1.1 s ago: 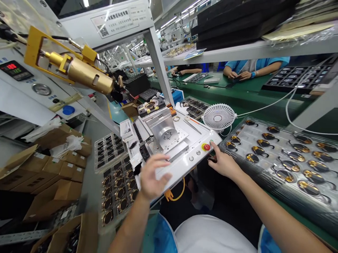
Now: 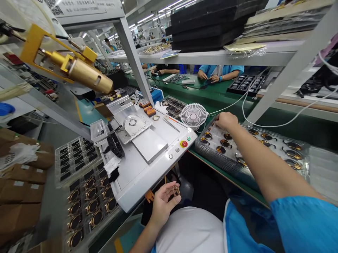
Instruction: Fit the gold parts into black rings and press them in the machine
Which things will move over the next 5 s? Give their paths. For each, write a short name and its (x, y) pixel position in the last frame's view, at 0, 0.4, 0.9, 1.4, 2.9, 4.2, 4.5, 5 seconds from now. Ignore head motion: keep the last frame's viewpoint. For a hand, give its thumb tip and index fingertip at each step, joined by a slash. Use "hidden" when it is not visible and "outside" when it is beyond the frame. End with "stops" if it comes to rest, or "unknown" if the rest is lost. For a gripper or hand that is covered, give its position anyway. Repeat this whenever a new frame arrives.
gold watch case ring: (176, 190) (173, 190) (181, 183) (180, 194) (181, 197) (171, 186) (171, 187) (172, 189)
black round watch part with flex cable: hidden hidden (193, 159) (185, 179) (170, 168) (174, 185) stops
left hand: (179, 197)/(175, 183) (177, 196)/(172, 184) (185, 192)/(180, 176) (180, 205)/(182, 176) (187, 208)/(173, 174) (174, 196)/(169, 178) (174, 199)/(167, 180) (175, 200)/(167, 180)
right hand: (217, 121)/(218, 119) (217, 122)/(218, 119) (193, 159)/(190, 154) (185, 182)/(184, 182) (168, 175)/(168, 167) (171, 190)/(180, 186) stops

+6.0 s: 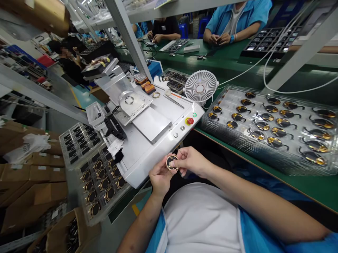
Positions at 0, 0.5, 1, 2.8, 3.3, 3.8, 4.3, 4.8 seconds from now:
gold watch case ring: (97, 65) (97, 65) (97, 65) (97, 65) (97, 65) (97, 65) (105, 72) (140, 58)
gold watch case ring: hidden hidden hidden hidden (98, 169) (95, 156) (84, 157) (98, 71)
left hand: (175, 170)/(166, 157) (173, 167)/(161, 153) (177, 164)/(165, 150) (139, 162)/(138, 158) (102, 165)/(103, 165) (104, 163)/(107, 162) (103, 161)/(105, 161) (112, 74)/(117, 80)
right hand: (167, 164)/(177, 160) (165, 122)/(176, 126) (170, 157)/(177, 160) unknown

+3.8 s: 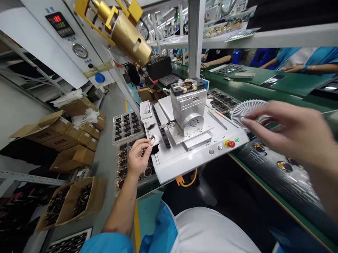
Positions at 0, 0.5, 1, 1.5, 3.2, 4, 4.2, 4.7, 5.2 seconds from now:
gold watch case ring: (187, 84) (185, 83) (229, 82) (240, 155) (215, 183) (217, 188) (207, 181) (206, 186) (219, 191)
black round watch part with flex cable: (259, 148) (259, 148) (259, 148) (259, 148) hidden (223, 171) (213, 166) (204, 162) (218, 163)
gold watch case ring: (152, 140) (156, 138) (186, 85) (188, 79) stops
left hand: (150, 148)/(151, 148) (155, 146)/(157, 147) (188, 86)/(188, 91) (194, 104)/(189, 87) (217, 191)/(212, 177) (217, 196)/(218, 172) (210, 189)/(209, 168) (210, 197)/(201, 164) (222, 204)/(217, 169)

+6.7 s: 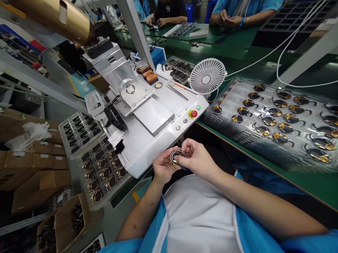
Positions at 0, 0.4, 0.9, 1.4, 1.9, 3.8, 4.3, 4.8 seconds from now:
gold watch case ring: (176, 157) (177, 157) (179, 156) (165, 147) (170, 151) hidden hidden hidden
black round watch part with flex cable: (177, 156) (177, 156) (179, 156) (165, 146) (170, 151) hidden hidden hidden
gold watch case ring: hidden hidden hidden hidden hidden hidden (89, 166) (100, 145)
left hand: (181, 167)/(171, 151) (181, 167)/(171, 150) (184, 165)/(173, 150) (168, 153)/(159, 142) (178, 158)/(163, 140) (147, 153)/(145, 148) (92, 164)/(91, 162) (107, 151)/(107, 151)
right hand: (174, 158)/(183, 152) (172, 158)/(183, 152) (174, 155)/(185, 155) (161, 138)/(172, 136) (169, 128)/(179, 129) unknown

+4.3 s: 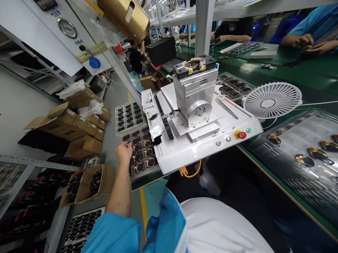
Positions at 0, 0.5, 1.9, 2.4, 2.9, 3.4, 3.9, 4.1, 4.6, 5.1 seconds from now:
gold watch case ring: (194, 64) (194, 64) (273, 97) (243, 148) (227, 171) (225, 173) (221, 174) (224, 175) (227, 174) (227, 181)
black round watch part with flex cable: (274, 140) (274, 140) (274, 140) (274, 140) (274, 140) (274, 138) (275, 137) (275, 136) (275, 137) (235, 162)
gold watch case ring: (128, 144) (152, 132) (196, 63) (196, 60) stops
left hand: (131, 144)/(130, 142) (153, 138)/(152, 138) (202, 72)/(193, 72) (201, 99)/(197, 76) (222, 177)/(220, 162) (225, 178)/(221, 165) (221, 180)/(218, 167) (225, 182)/(221, 169) (229, 180)/(224, 164) (225, 189)/(226, 163)

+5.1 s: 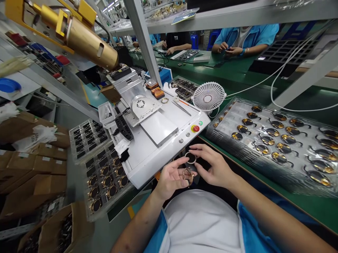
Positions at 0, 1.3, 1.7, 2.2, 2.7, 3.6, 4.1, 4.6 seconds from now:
gold watch case ring: (187, 176) (175, 177) (192, 177) (191, 180) (180, 168) (182, 172) (182, 170) (182, 167)
black round watch part with flex cable: (190, 157) (173, 156) (182, 151) (189, 156) (191, 163) (183, 170) (183, 169) (183, 167)
left hand: (187, 185)/(188, 159) (177, 186)/(172, 157) (196, 186)/(187, 157) (195, 188)/(191, 163) (184, 178)/(180, 160) (186, 182)/(178, 162) (185, 180)/(177, 162) (185, 174)/(178, 160)
right hand: (197, 162)/(187, 154) (178, 128)/(184, 125) (181, 154)/(180, 150) (185, 159)/(187, 156) (187, 163)/(193, 164) (182, 172)/(189, 166) (178, 170)/(188, 164) (177, 167)/(187, 168)

